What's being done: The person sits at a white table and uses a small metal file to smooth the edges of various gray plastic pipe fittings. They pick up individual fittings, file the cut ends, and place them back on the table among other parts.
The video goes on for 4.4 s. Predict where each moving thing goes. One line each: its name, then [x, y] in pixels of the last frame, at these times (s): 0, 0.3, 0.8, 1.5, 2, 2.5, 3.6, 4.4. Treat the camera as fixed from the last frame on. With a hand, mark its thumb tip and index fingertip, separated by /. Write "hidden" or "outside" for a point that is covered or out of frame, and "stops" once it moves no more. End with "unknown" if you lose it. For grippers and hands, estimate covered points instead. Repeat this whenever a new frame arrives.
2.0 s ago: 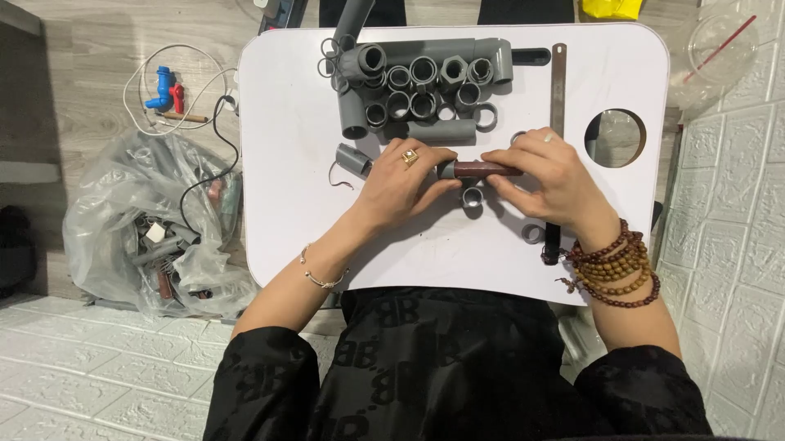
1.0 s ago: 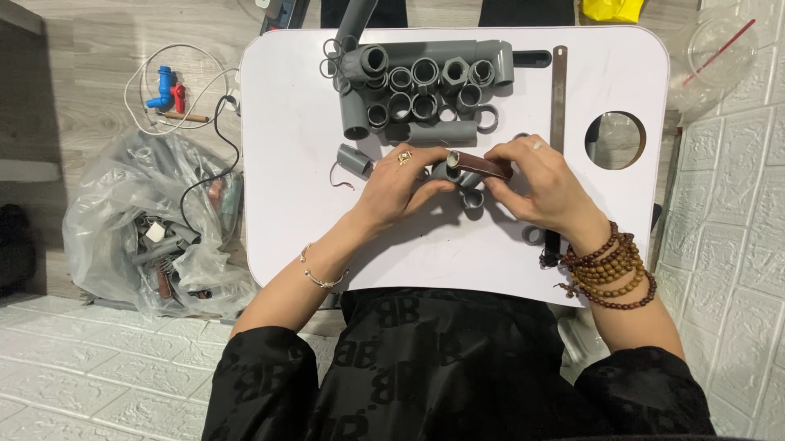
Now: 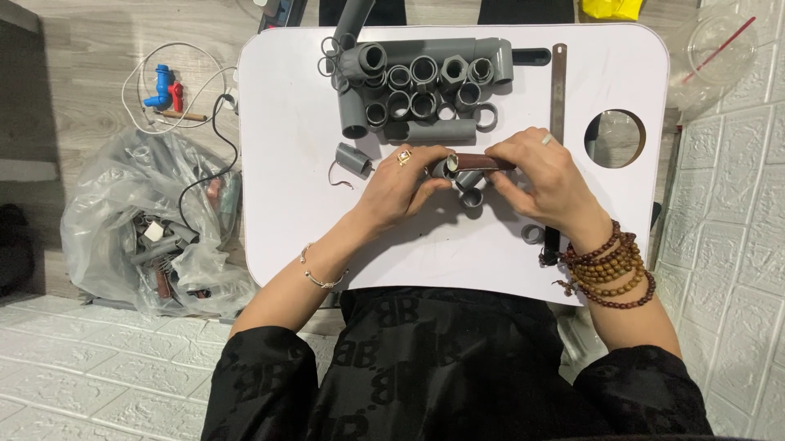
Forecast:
brown sandpaper-wrapped tube (file): [480, 163] [479, 163] [480, 160] [468, 156] [467, 162] [457, 167] [461, 159] [460, 169]
left hand: [449, 182]/[449, 146] [449, 182]/[447, 147] [449, 181]/[447, 146] [456, 183]/[450, 151] [454, 184]/[454, 149] [453, 183]/[457, 151] [456, 187]/[463, 157] [455, 189]/[457, 160]
right hand: [489, 168]/[487, 152] [491, 167]/[489, 151] [494, 164]/[490, 150] [480, 170]/[477, 153] [485, 166]/[479, 151] [482, 166]/[471, 154] [482, 162]/[473, 143] [476, 169]/[466, 150]

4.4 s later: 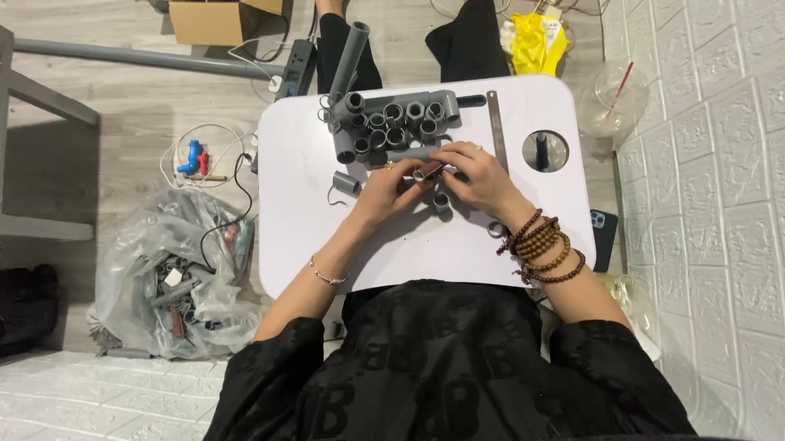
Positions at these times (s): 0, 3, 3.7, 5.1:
left hand: [427, 186]/[426, 164] [424, 194]/[435, 170] [428, 196]/[439, 174] [417, 185]/[422, 165]
right hand: [441, 170]/[431, 155] [584, 282]/[633, 238] [594, 292]/[599, 299] [433, 177]/[429, 163]

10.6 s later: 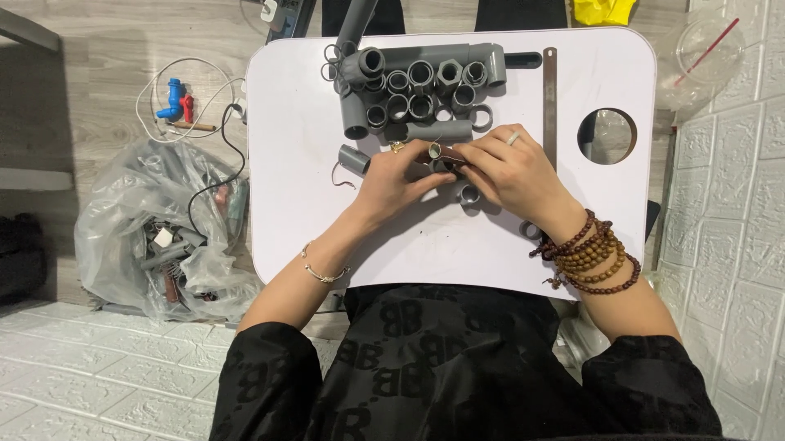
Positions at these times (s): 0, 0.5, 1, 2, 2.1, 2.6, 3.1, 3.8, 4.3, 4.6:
brown sandpaper-wrapped tube (file): [451, 153] [450, 153] [452, 150] [452, 151] [451, 152] [452, 154] [453, 150] [453, 150] [452, 151] [464, 138]
right hand: [458, 161]/[455, 149] [460, 163]/[457, 149] [460, 159]/[457, 145] [463, 158]/[456, 142] [463, 158]/[457, 142] [463, 157]/[455, 141] [464, 155]/[457, 139] [466, 153]/[457, 139] [464, 155]/[455, 139] [475, 146]/[471, 129]

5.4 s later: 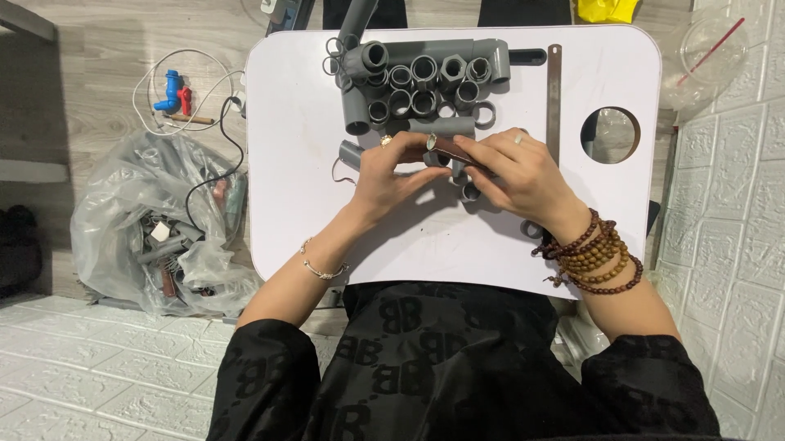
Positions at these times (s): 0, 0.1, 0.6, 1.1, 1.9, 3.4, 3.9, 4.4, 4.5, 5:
right hand: [467, 161]/[456, 137] [469, 161]/[456, 136] [467, 162]/[454, 140] [477, 149]/[459, 126] [477, 148]/[456, 133] [484, 137]/[458, 125] stops

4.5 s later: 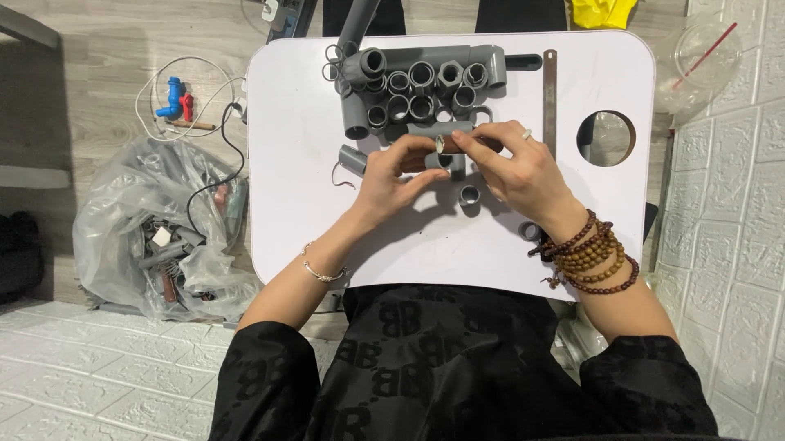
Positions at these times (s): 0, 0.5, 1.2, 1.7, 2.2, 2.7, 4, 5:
brown sandpaper-wrapped tube (file): [456, 143] [455, 144] [457, 137] [457, 138] [457, 136] [462, 144] [451, 165] [451, 166]
right hand: [474, 147]/[451, 131] [476, 145]/[451, 129] [477, 151]/[446, 134] [471, 159]/[447, 142] [469, 158]/[448, 135] [472, 154]/[458, 128] [463, 170]/[453, 156] [464, 171]/[453, 160]

